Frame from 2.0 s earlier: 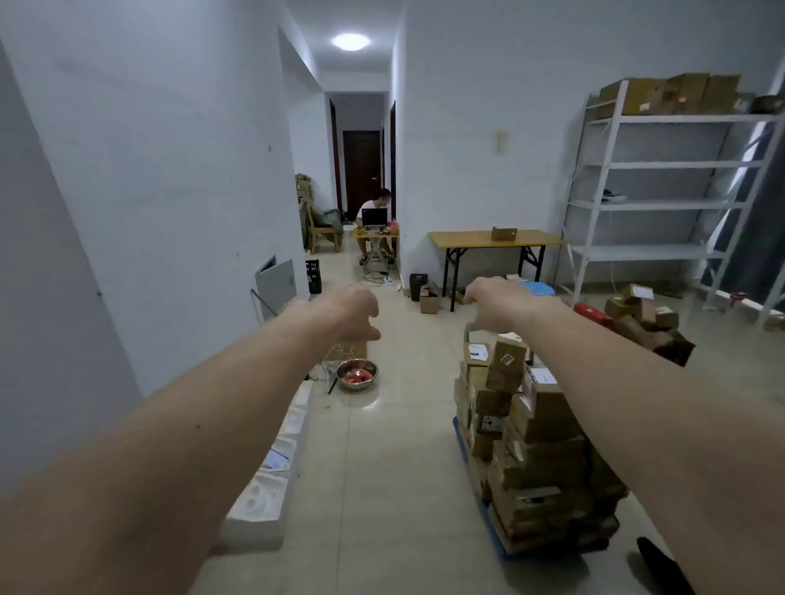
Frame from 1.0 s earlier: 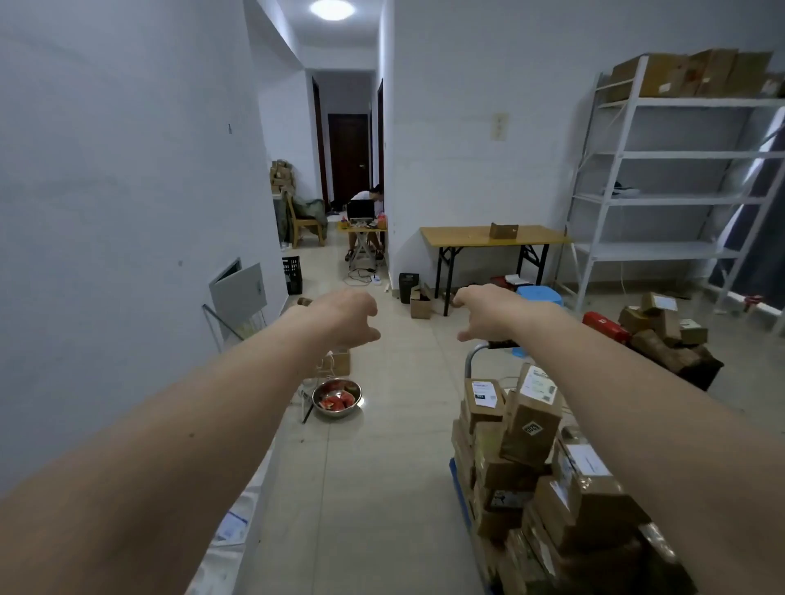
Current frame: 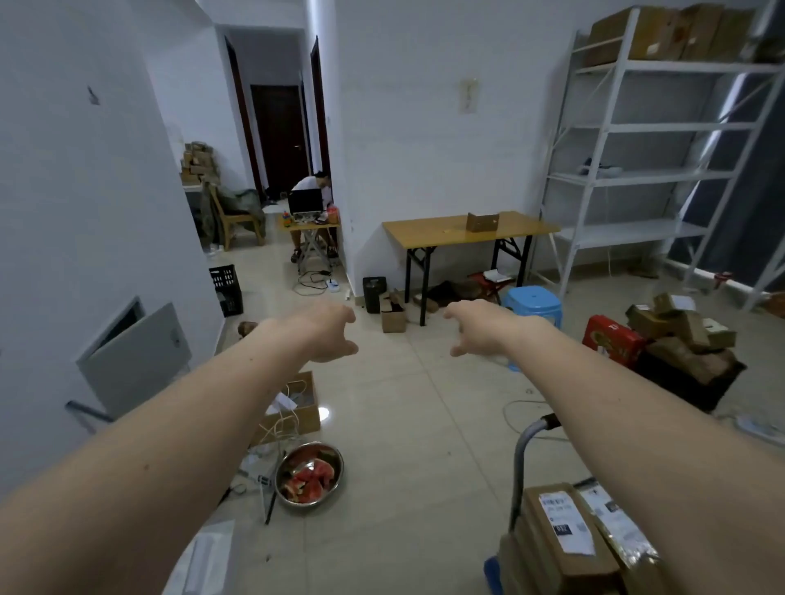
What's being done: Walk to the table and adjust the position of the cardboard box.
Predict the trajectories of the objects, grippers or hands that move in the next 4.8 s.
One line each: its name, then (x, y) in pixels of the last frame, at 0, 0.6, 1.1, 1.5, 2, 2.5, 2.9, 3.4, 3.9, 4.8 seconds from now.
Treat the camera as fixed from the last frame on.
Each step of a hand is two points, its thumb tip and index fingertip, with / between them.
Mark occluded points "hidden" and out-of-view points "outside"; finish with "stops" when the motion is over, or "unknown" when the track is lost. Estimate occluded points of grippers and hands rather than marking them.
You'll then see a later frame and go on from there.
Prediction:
left hand: (357, 347)/(354, 315) (401, 250)/(401, 238) (395, 220)/(394, 214) (410, 211)/(411, 207) (436, 196)/(435, 190) (444, 192)/(443, 188) (459, 192)/(459, 190) (470, 192)/(468, 191) (472, 194)/(470, 193) (468, 213)/(464, 211)
right hand: (450, 352)/(446, 318) (448, 261)/(446, 242) (436, 230)/(438, 217) (437, 218)/(440, 208) (463, 198)/(465, 191) (470, 197)/(471, 190) (475, 194)/(477, 189) (484, 193)/(484, 191) (482, 195)/(480, 194) (481, 212)/(477, 210)

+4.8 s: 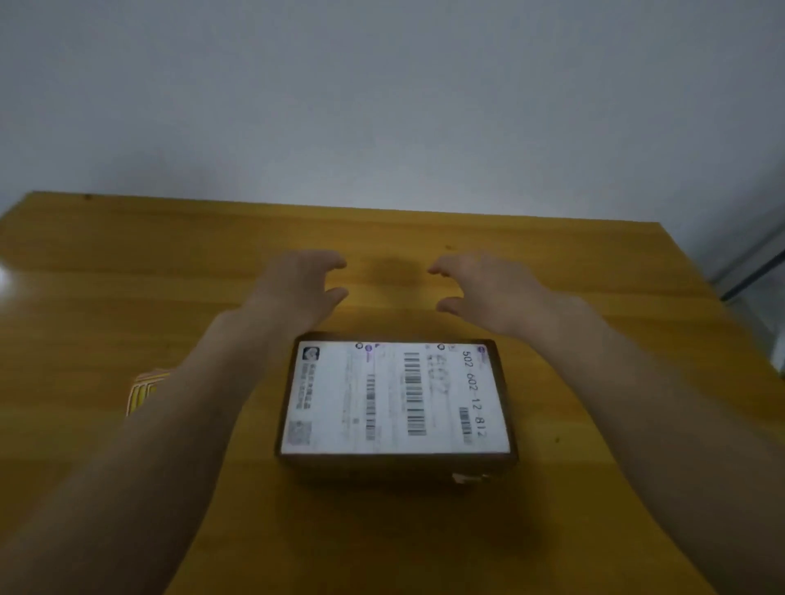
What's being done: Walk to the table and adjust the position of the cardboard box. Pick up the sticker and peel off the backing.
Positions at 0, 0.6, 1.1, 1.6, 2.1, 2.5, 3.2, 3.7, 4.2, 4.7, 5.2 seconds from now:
yellow and red fragile sticker: (171, 397) (171, 397) (171, 397) (189, 399) (190, 501) (232, 586) (361, 535) (358, 535) (359, 516) (348, 502) (368, 524)
left hand: (348, 283)/(344, 254) (180, 521)/(171, 463) (139, 560)/(89, 511) (117, 555)/(57, 513) (113, 566)/(87, 512) outside (360, 571)/(369, 586) (365, 562)/(373, 559) (355, 562)/(351, 543) (312, 558)/(314, 534) (358, 573)/(361, 570)
right hand: (436, 299)/(427, 263) (273, 508)/(238, 479) (155, 566)/(170, 472) (140, 491)/(188, 407) outside/(185, 510) outside (392, 576)/(407, 561) (378, 552)/(377, 571) (401, 539)/(396, 533) (393, 539)/(396, 524) (370, 564)/(381, 572)

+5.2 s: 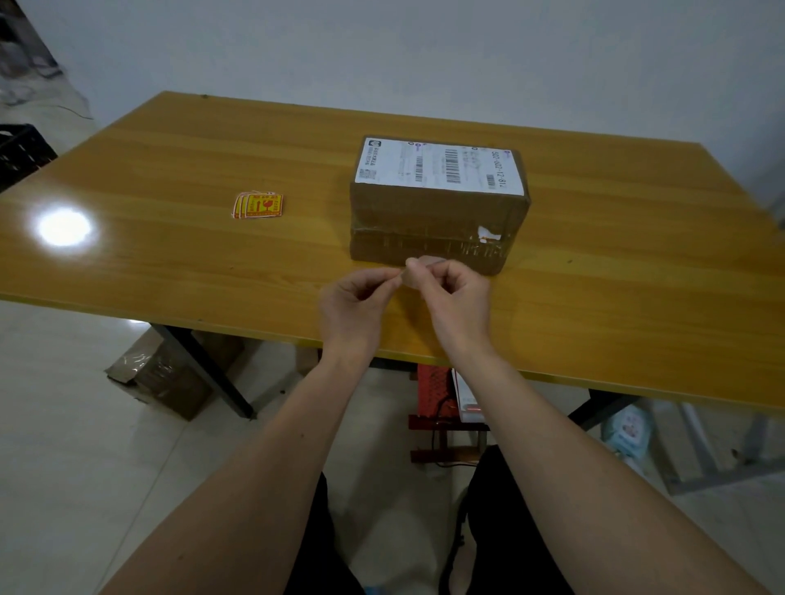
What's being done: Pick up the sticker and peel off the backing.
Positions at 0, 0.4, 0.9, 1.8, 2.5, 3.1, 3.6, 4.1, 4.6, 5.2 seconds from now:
right hand: (410, 264)/(416, 288) (416, 265)/(421, 295) (412, 272)/(405, 286) (423, 267)/(425, 267) (413, 272)/(404, 283) (407, 277)/(406, 280) (404, 284)/(404, 290) (406, 283)/(405, 288) (406, 287)/(408, 289) (410, 279)/(408, 293)

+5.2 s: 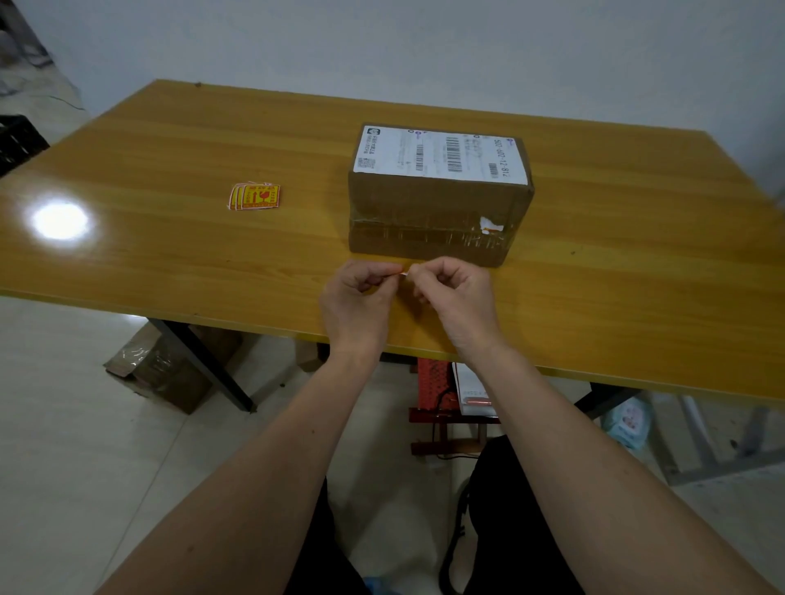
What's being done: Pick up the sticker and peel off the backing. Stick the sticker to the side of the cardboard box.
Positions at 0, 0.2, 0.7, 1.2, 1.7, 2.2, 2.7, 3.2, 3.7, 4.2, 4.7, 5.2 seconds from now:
yellow and red fragile sticker: (404, 272) (404, 271) (408, 272) (403, 270) (408, 271) (417, 263) (415, 260) (400, 263) (408, 247) (457, 219) (496, 203) (471, 213)
white sticker backing paper: hidden hidden hidden hidden hidden hidden hidden (415, 264) (437, 248) (569, 225) hidden hidden
left hand: (399, 275)/(403, 264) (400, 274)/(404, 265) (406, 276)/(410, 267) (397, 275)/(400, 263) (408, 274)/(410, 264) (412, 269)/(412, 266) (399, 269)/(402, 270) (375, 260)/(380, 263) (380, 245)/(393, 251) (414, 217)/(436, 227) (455, 180)/(465, 182) (435, 180)/(451, 178)
right hand: (411, 271)/(409, 285) (408, 272)/(408, 278) (409, 278)/(412, 280) (402, 275)/(403, 279) (408, 275)/(410, 276) (409, 274)/(411, 275) (406, 281)/(405, 281) (419, 276)/(423, 274) (450, 262)/(460, 265) (573, 246)/(586, 251) (530, 210)/(507, 260) (480, 222)/(482, 224)

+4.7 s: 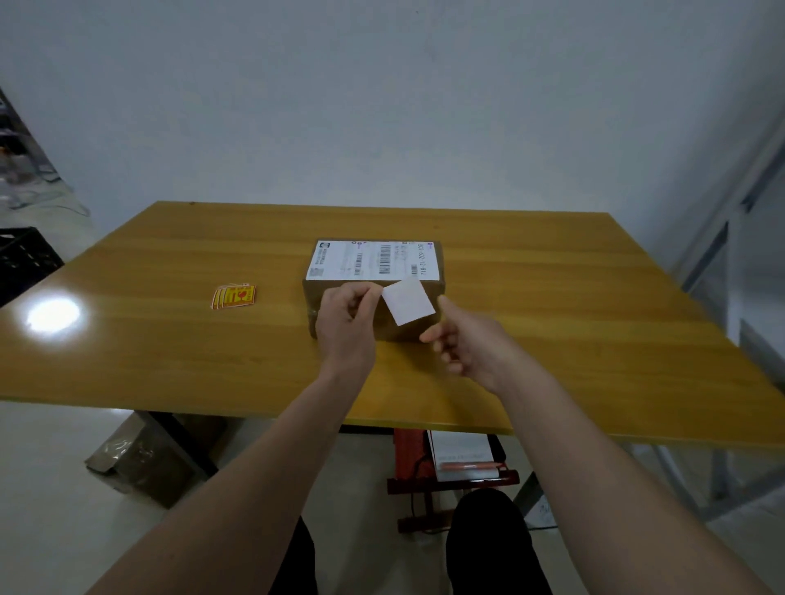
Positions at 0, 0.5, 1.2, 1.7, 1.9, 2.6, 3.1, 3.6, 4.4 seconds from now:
yellow and red fragile sticker: (407, 301) (391, 308) (395, 311) (385, 289) (390, 292) (403, 312) (410, 304) stops
left hand: (375, 286)/(382, 287) (361, 287)/(374, 284) (383, 298)/(386, 299) (374, 300)/(373, 292) (377, 301)/(378, 294) (380, 317)/(379, 307) (380, 307)/(381, 265) (371, 316)/(372, 270) (370, 327)/(381, 290)
right hand: (436, 302)/(423, 342) (399, 314)/(401, 315) (395, 313)/(393, 301) (405, 291)/(400, 295) (409, 296)/(405, 298) (414, 310)/(417, 317) (421, 307)/(425, 307) (417, 300)/(419, 301) (416, 300)/(417, 303)

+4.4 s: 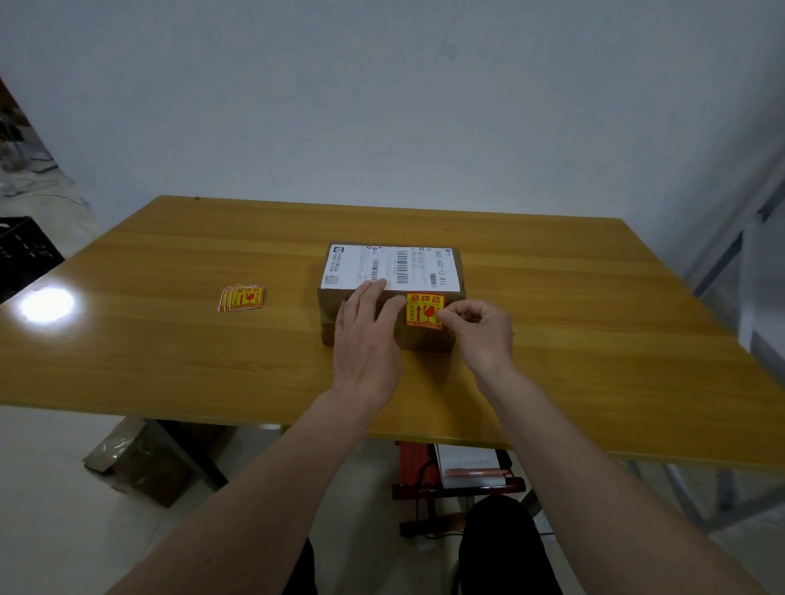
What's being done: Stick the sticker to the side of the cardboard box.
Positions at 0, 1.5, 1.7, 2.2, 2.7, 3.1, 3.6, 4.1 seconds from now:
left hand: (388, 337)/(400, 299) (388, 337)/(407, 291) (388, 337)/(407, 291) (387, 340)/(406, 293) (383, 327)/(387, 277) (384, 332)/(387, 280) stops
right hand: (436, 310)/(438, 313) (438, 305)/(439, 312) (438, 302)/(439, 312) (437, 302)/(453, 324) (442, 295)/(445, 274) (416, 294)/(446, 266) (427, 319)/(445, 273) (438, 307)/(446, 277)

